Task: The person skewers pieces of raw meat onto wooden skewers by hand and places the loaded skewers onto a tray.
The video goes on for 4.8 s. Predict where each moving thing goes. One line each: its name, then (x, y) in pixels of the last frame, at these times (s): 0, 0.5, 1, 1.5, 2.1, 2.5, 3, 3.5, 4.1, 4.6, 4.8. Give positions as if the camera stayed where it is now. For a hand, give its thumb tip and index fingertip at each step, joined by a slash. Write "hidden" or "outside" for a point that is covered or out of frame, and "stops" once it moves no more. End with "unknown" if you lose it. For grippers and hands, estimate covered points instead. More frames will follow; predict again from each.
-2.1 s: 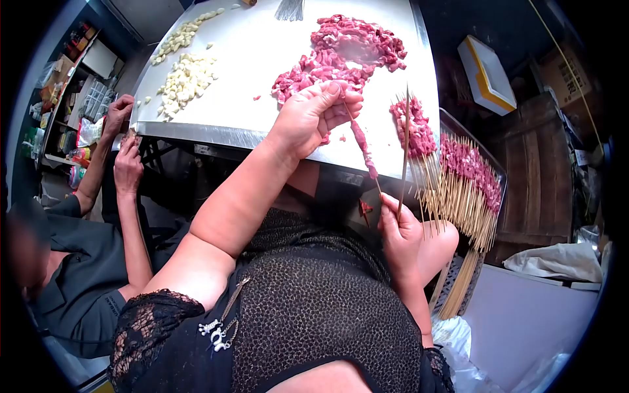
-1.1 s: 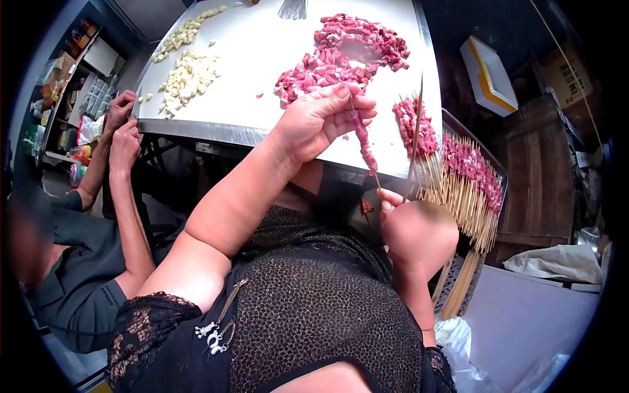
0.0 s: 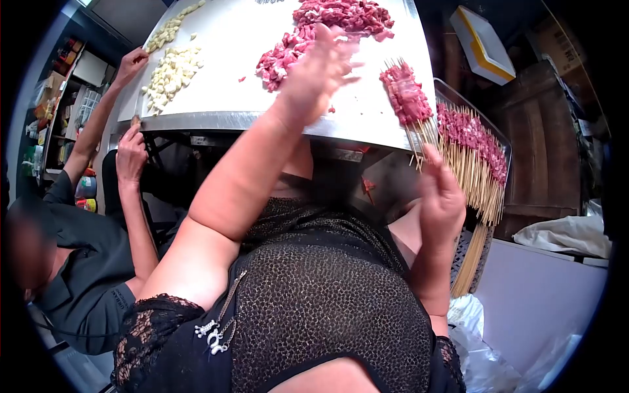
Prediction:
wooden skewer: (374, 114) (369, 111) (364, 108) (351, 104) (351, 108) (359, 114) (373, 106) (361, 118) (363, 121) (360, 117) (360, 113)
wooden skewer: (376, 108) (373, 103) (370, 97) (377, 97) (373, 95) (386, 91) (411, 95) (394, 106) (396, 114) (391, 104) (393, 97)
raw meat piece: hidden hidden (315, 44) (323, 54) (325, 63) (341, 77) (366, 88) (343, 73) (346, 82) (351, 89) (357, 102)
left hand: (322, 30)/(345, 36) (347, 68)/(339, 69) (317, 45)/(322, 39) (318, 50)/(335, 47) (321, 53)/(336, 59) (335, 59)/(355, 69) (357, 92)/(370, 98) (341, 69)/(355, 67) (338, 69)/(355, 72) (344, 79)/(359, 80) (351, 89)/(365, 93)
right hand: (426, 169)/(430, 149) (444, 170)/(441, 155) (381, 165)/(372, 171) (376, 159)/(374, 148) (380, 160)/(379, 147) (380, 162)/(377, 151) (389, 159)/(383, 147) (381, 172)/(376, 161) (381, 174)/(380, 163) (378, 170)/(375, 158) (375, 164)/(372, 152)

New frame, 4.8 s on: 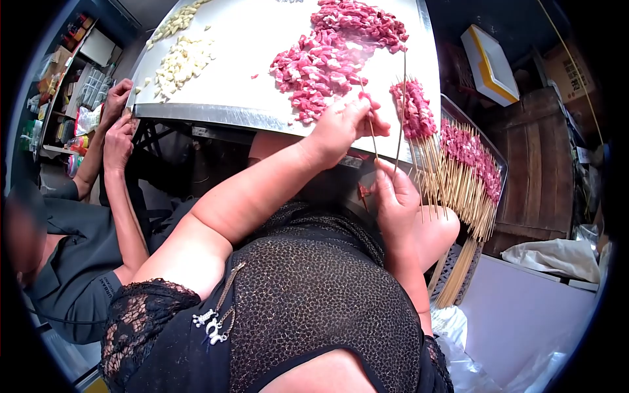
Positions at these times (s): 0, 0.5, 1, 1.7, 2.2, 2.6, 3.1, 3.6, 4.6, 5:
wooden skewer: (371, 125) (387, 121) (367, 118) (367, 122) (371, 124) (366, 126) (368, 133) (397, 121) (367, 120) (365, 122)
wooden skewer: (403, 113) (420, 114) (394, 103) (394, 105) (400, 109) (394, 109) (408, 119) (437, 113) (399, 109) (393, 116)
raw meat piece: (370, 114) (385, 114) (364, 113) (365, 118) (369, 121) (365, 125) (367, 126) (397, 128) (370, 130) (370, 136)
raw meat piece: hidden hidden (348, 63) (350, 71) (359, 80) (355, 91) (366, 116) (397, 117) (367, 123) (366, 129)
left hand: (365, 101)/(378, 107) (331, 60)/(332, 56) (345, 58)/(351, 61) (346, 63)/(352, 56) (355, 74)/(367, 72) (349, 79)/(368, 82) (363, 94)/(374, 104) (359, 78)/(363, 69) (351, 68)/(350, 61) (350, 68)/(343, 55)
right hand: (379, 175)/(377, 163) (395, 166)/(391, 157) (379, 163)/(377, 154) (381, 169)/(380, 159) (385, 172)/(383, 161) (383, 174)/(381, 164) (376, 179)/(371, 168) (400, 167)/(395, 156) (378, 168)/(374, 159) (381, 172)/(377, 163)

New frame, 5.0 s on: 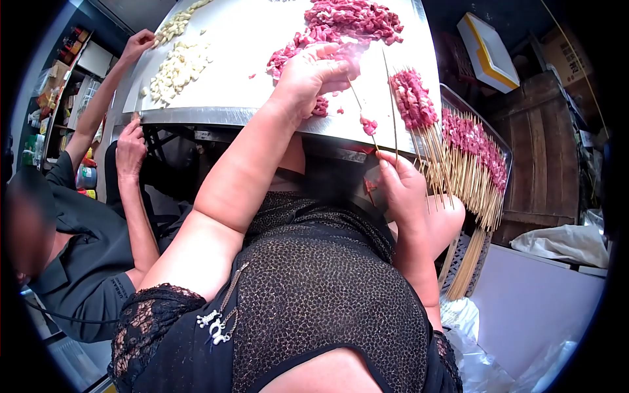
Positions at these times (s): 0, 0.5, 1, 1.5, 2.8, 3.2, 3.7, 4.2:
wooden skewer: (364, 114) (370, 102) (365, 108) (365, 110) (373, 115) (363, 110) (366, 102) (356, 124)
wooden skewer: (392, 106) (399, 88) (395, 97) (391, 93) (398, 98) (393, 94) (400, 87) (383, 113)
raw meat piece: (370, 128) (372, 108) (368, 116) (368, 118) (376, 121) (365, 116) (367, 104) hidden
raw meat piece: (366, 121) (368, 101) (363, 109) (364, 111) (371, 115) (361, 108) (365, 94) hidden
raw meat strip: (349, 59) (353, 58) (345, 55) (347, 57) (350, 62) (347, 59) (357, 72) (347, 77)
left hand: (345, 60)/(338, 49) (346, 58)/(335, 47) (337, 46)/(356, 61) (344, 58)/(358, 62) (343, 59)/(358, 63) (339, 57)/(354, 57) (356, 72)/(371, 73) (352, 71)/(363, 83)
right hand: (383, 163)/(379, 154) (384, 147)/(382, 136) (380, 153)/(378, 144) (380, 155)/(379, 145) (387, 158)/(386, 149) (373, 155)/(374, 145) (376, 143)/(369, 132) (367, 175)/(364, 159)

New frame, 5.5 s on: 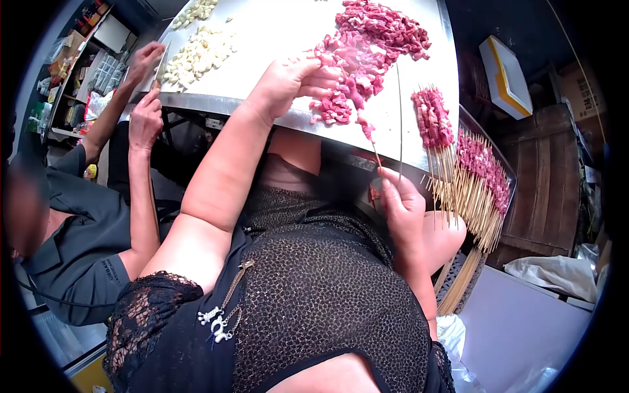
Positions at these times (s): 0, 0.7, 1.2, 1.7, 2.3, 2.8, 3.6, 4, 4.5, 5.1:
wooden skewer: (364, 123) (379, 124) (382, 119) (388, 119) (418, 132) (423, 139) (421, 140) (421, 140) (421, 140) hidden
wooden skewer: (401, 123) (413, 122) (415, 116) (419, 125) (447, 128) (453, 125) (381, 115) (384, 119) (384, 120) (386, 125)
raw meat piece: (369, 133) (383, 134) (386, 129) (388, 118) (418, 136) hidden hidden hidden hidden hidden
raw meat piece: (363, 121) (378, 123) (381, 116) hidden hidden hidden hidden hidden hidden hidden
raw meat strip: (355, 94) (371, 99) (375, 92) (381, 93) (413, 100) hidden hidden hidden hidden hidden
raw meat piece: hidden hidden hidden hidden hidden hidden (358, 60) (364, 62) (365, 67) (373, 68)
left hand: (320, 62)/(331, 66) (351, 58)/(360, 60) (361, 62)/(374, 65) (380, 74)/(392, 78) (359, 43)/(388, 56) (345, 75)/(347, 69) (356, 54)/(366, 56) (359, 57)/(374, 60) (358, 65)/(374, 68) (364, 62)/(383, 68)
right hand: (385, 183)/(381, 169) (399, 183)/(397, 170) (400, 178)/(399, 167) (395, 171)/(389, 161) (422, 181)/(419, 169) (433, 185)/(433, 169) (399, 179)/(399, 164) (403, 182)/(402, 168) (403, 180)/(404, 166) (395, 184)/(397, 167)

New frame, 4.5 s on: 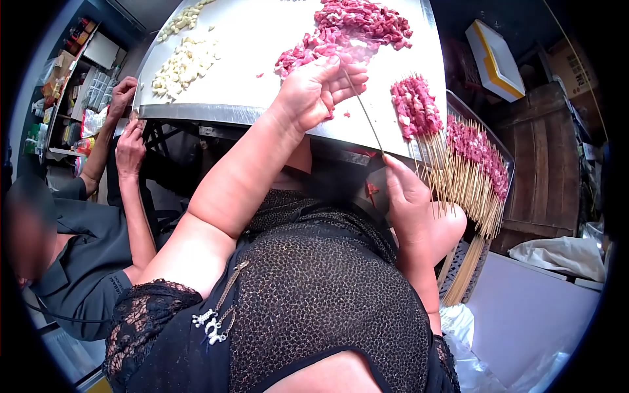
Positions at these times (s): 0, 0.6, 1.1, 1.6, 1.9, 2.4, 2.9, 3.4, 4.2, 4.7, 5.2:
wooden skewer: (366, 112) (367, 116) (368, 108) (377, 95) (386, 101) (357, 110) (360, 114) (368, 114) (368, 114) (369, 113) (353, 118)
raw meat piece: (341, 61) (349, 61) (360, 77) (379, 105) (387, 109) (364, 125) (366, 129) (374, 126) (373, 128) (373, 126) (358, 132)
raw meat piece: hidden hidden hidden hidden hidden (330, 54) (337, 56) (343, 60) (350, 63) (354, 62) (340, 78)
left hand: (334, 59)/(351, 61) (338, 57)/(358, 60) (352, 69)/(372, 75) (377, 109)/(392, 111) (340, 68)/(340, 65) (333, 55)/(340, 61) (329, 49)/(343, 54) (342, 56)/(352, 59) (338, 54)/(352, 58) (346, 59)/(360, 62) (331, 68)/(344, 72)
right hand: (390, 170)/(390, 156) (383, 176)/(383, 158) (380, 167)/(371, 154) (388, 150)/(381, 137) (393, 154)/(387, 141) (380, 166)/(373, 155) (382, 171)/(375, 160) (389, 170)/(384, 157) (387, 173)/(382, 159) (387, 169)/(384, 155) (372, 177)/(369, 163)

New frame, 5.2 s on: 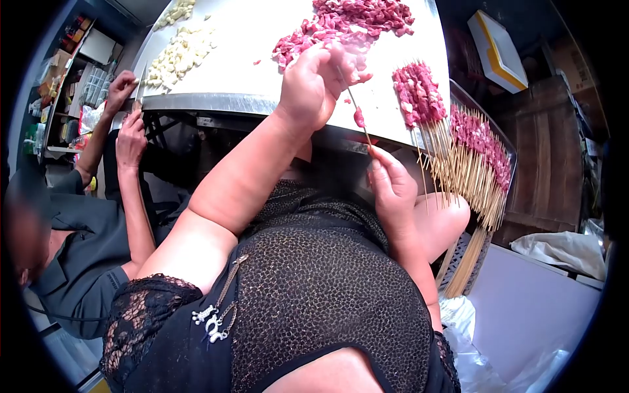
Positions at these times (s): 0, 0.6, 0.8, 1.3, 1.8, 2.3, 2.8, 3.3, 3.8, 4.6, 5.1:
wooden skewer: (354, 103) (409, 82) (401, 89) (370, 97) (367, 104) (374, 105) (371, 101) (373, 104) (374, 104) (369, 99) (397, 92)
raw meat piece: (359, 118) (410, 101) (402, 105) (373, 110) (372, 120) (378, 121) (373, 113) (378, 120) (378, 116) hidden hidden
raw meat piece: (340, 61) (387, 83) (400, 90) (369, 94) (367, 104) (373, 104) (369, 98) (372, 103) (373, 99) hidden hidden
raw meat strip: hidden hidden hidden (341, 44) (346, 44) (355, 47) (359, 53) (356, 52) (365, 53) (367, 62) (388, 60)
left hand: (330, 51)/(344, 55) (324, 39)/(322, 34) (329, 64)/(328, 58) (335, 38)/(339, 42) (339, 34)/(340, 33) (347, 41)/(350, 35) (355, 48)/(362, 43) (345, 37)/(358, 43) (348, 44)/(365, 46) (367, 57)/(383, 75) (332, 31)/(360, 42)
right hand: (374, 165)/(371, 150) (412, 149)/(408, 132) (405, 151)/(400, 137) (385, 156)/(380, 143) (386, 164)/(380, 151) (395, 164)/(392, 149) (384, 157)/(377, 146) (393, 165)/(390, 150) (392, 161)/(389, 145) (373, 151)/(368, 137) (404, 150)/(403, 135)

